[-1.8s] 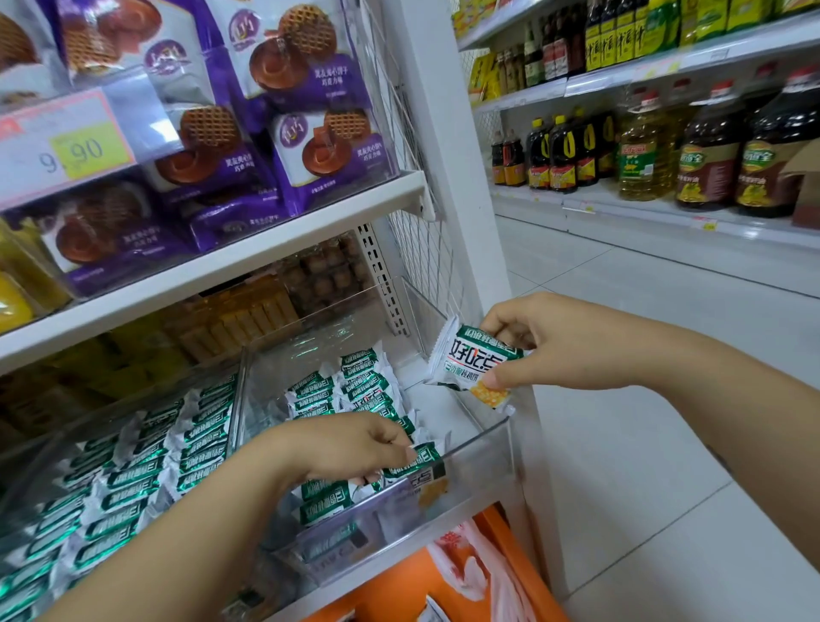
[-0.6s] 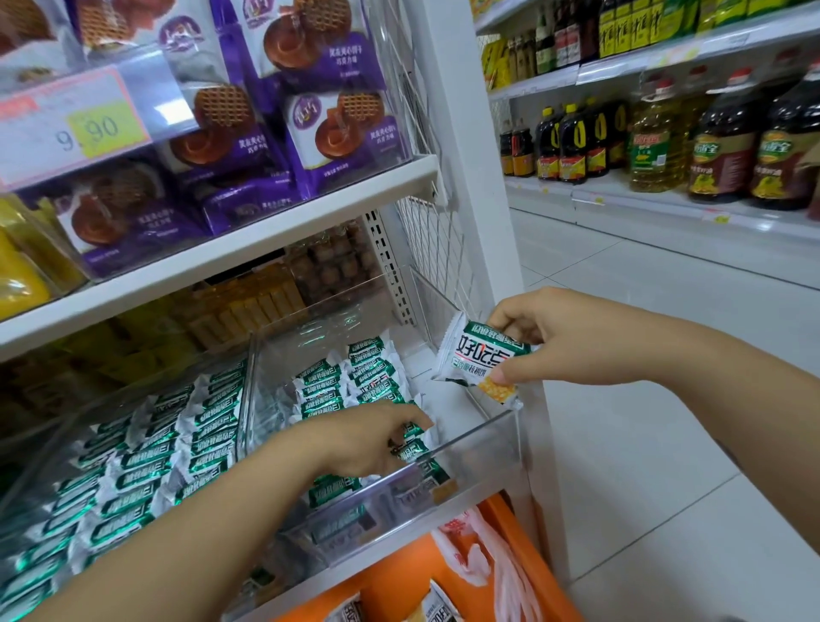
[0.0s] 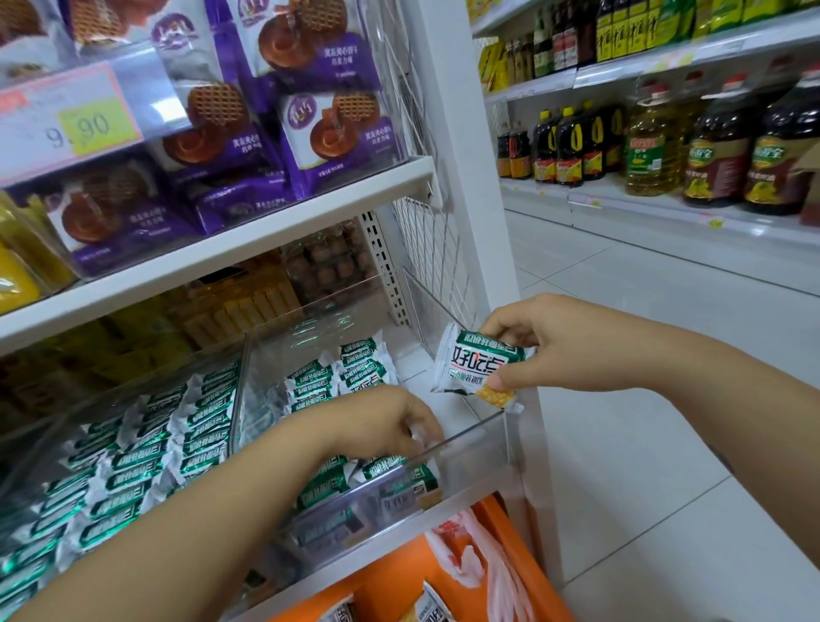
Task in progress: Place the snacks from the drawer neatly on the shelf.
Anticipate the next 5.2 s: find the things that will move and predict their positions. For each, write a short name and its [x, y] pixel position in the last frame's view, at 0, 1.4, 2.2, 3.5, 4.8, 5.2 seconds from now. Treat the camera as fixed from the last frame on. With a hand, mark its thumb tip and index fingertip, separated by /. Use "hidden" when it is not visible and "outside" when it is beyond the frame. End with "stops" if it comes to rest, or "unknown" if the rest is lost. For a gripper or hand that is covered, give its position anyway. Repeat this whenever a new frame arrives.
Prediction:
green and white biscuit packet: [482, 365] [403, 338] [382, 364] stops
left hand: [426, 448]/[442, 441] [396, 333]/[397, 324] outside outside outside outside
right hand: [480, 383]/[470, 358] [484, 290]/[515, 285] [410, 619]/[403, 604] outside outside outside

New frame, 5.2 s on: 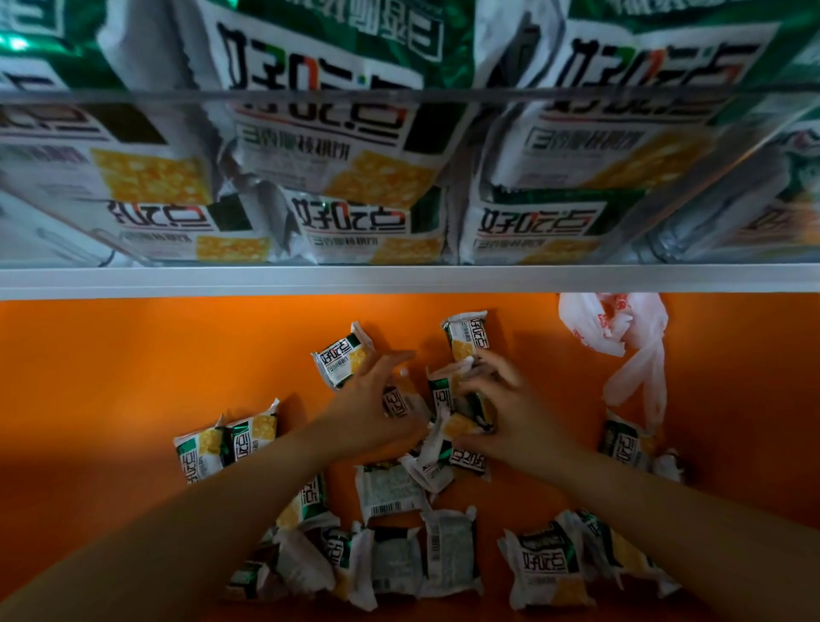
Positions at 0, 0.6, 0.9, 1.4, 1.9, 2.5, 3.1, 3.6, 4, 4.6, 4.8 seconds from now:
bunch of green and white biscuit packets: [436, 413] [435, 411] [437, 419] [429, 437] [430, 440] [430, 404] [471, 407] hidden hidden outside hidden
left hand: [424, 414]/[417, 346] [413, 438]/[402, 358] [427, 454]/[404, 353] [401, 511]/[393, 388] [431, 476]/[413, 390] [427, 423]/[417, 395] [474, 437]/[466, 395] unknown
right hand: [447, 437]/[450, 398] [447, 437]/[449, 339] [469, 455]/[476, 341] [464, 475]/[457, 371] [441, 457]/[436, 410] [430, 403]/[438, 377] [473, 404]/[479, 379] unknown

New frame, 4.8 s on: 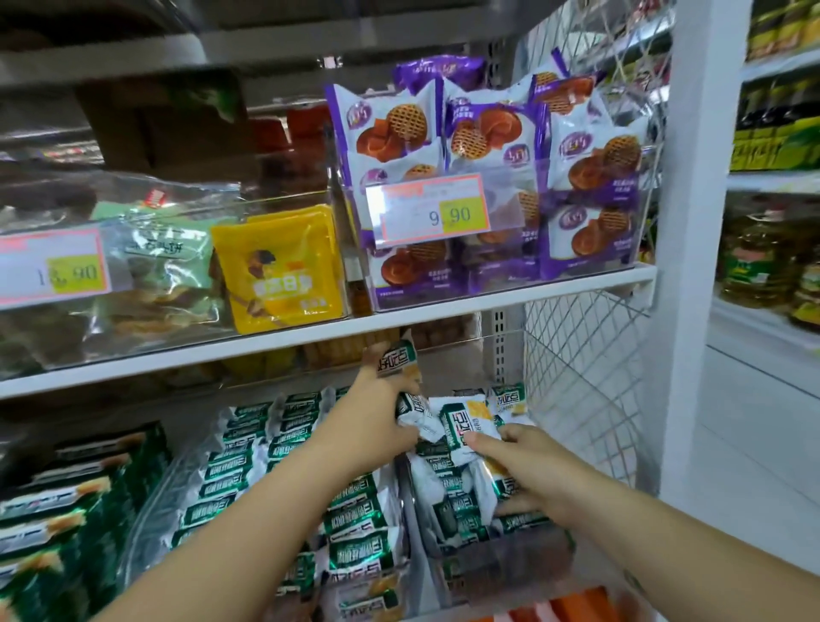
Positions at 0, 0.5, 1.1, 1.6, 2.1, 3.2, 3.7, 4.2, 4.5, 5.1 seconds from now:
bunch of green and white biscuit packets: [448, 421] [461, 436] [557, 466] [537, 471] [546, 453] [592, 473] [593, 466] [605, 467] [612, 473] [538, 371]
left hand: [414, 425]/[423, 385] [435, 473]/[443, 407] [530, 504]/[541, 427] [515, 497]/[505, 424] [518, 489]/[519, 411] [579, 496]/[588, 481] [593, 482]/[585, 450] [617, 495]/[570, 408] [644, 531]/[611, 413] [555, 370]/[521, 335]
right hand: [459, 431]/[473, 444] [520, 450]/[521, 397] [576, 467]/[560, 449] [562, 479]/[549, 468] [573, 477]/[556, 473] [606, 464]/[615, 431] [630, 463]/[612, 429] [630, 514]/[624, 412] [617, 542]/[629, 448] [674, 365]/[682, 362]

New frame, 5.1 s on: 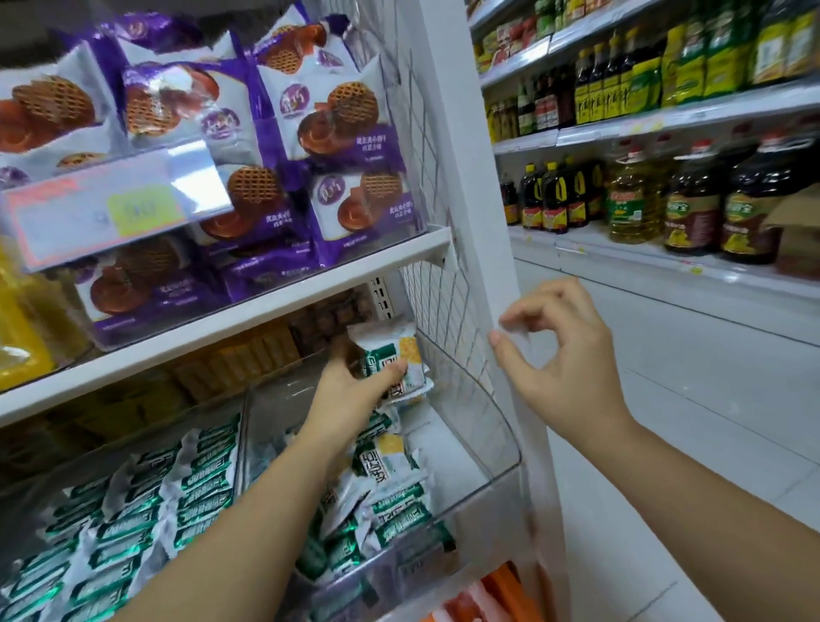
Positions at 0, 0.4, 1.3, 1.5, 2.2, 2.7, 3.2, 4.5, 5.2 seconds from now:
bunch of green and white biscuit packets: [389, 360] [408, 382] [422, 409] [427, 406] [424, 403] [413, 392] stops
small stack of green and white biscuit packets: [382, 462] [382, 462] [382, 462] [382, 462] [382, 462] [377, 466] [370, 459] [349, 391] [440, 425]
left hand: [405, 355]/[370, 325] [423, 386]/[403, 355] [420, 409]/[409, 382] [427, 424]/[414, 381] [412, 393]/[406, 374] [333, 469]/[333, 438] [348, 497]/[352, 420] [364, 398]/[332, 364] [442, 438]/[430, 402]
right hand: [495, 326]/[504, 320] [492, 318]/[514, 325] [490, 320]/[512, 328] [491, 321]/[513, 328] [491, 324]/[512, 329] [389, 468]/[378, 425] [392, 472]/[373, 405] [423, 399]/[417, 380] [512, 462]/[491, 455]

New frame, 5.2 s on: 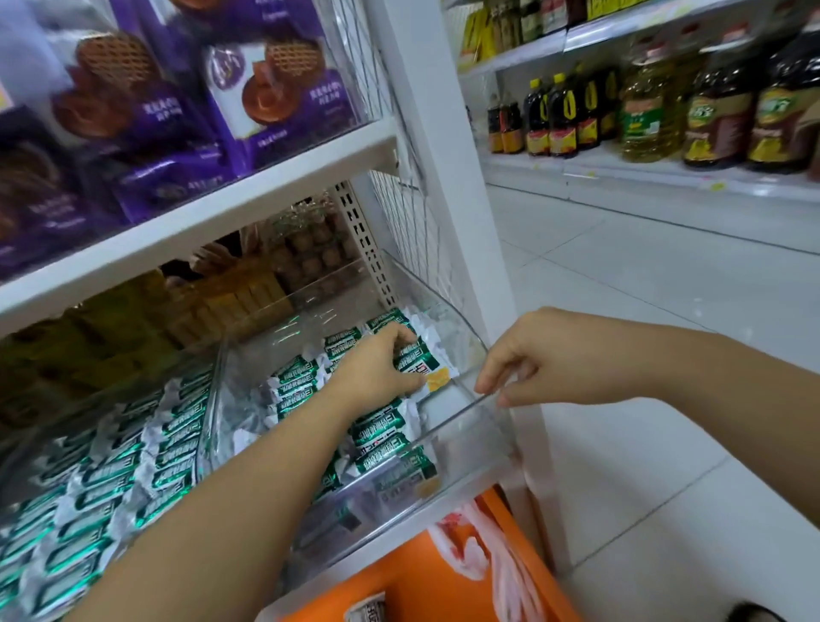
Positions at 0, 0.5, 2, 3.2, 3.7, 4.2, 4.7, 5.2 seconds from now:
green and white biscuit packet: [286, 483] [286, 483] [432, 364] [442, 382] [434, 383] stops
left hand: [425, 376]/[413, 340] [405, 350]/[389, 322] [426, 376]/[411, 351] [457, 385]/[424, 363] [339, 582]/[354, 567] outside outside outside
right hand: [489, 395]/[467, 389] [490, 399]/[470, 390] [487, 399]/[469, 393] [482, 395]/[465, 391] [420, 572]/[404, 563] outside outside outside/[434, 614]

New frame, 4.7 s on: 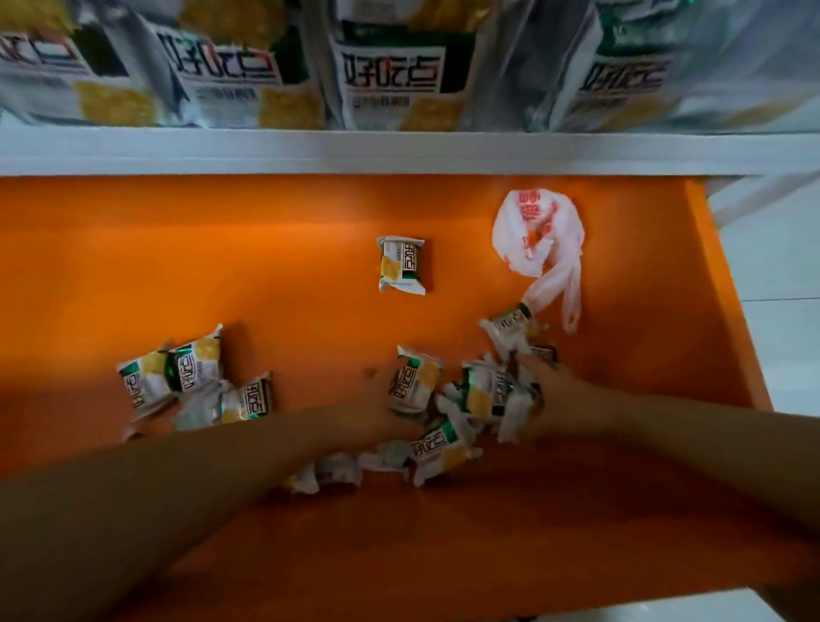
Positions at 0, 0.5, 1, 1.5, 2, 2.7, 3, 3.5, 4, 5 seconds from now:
bunch of green and white biscuit packets: [464, 389] [428, 335] [410, 334] [418, 341] [442, 306] hidden hidden hidden hidden hidden
left hand: [434, 431]/[402, 356] [401, 373]/[376, 307] [399, 346]/[376, 325] [407, 346]/[415, 306] [426, 315]/[437, 256] unknown
right hand: [512, 435]/[514, 342] [475, 347]/[482, 278] [422, 354]/[441, 302] [421, 365]/[434, 302] [445, 342]/[461, 252] unknown

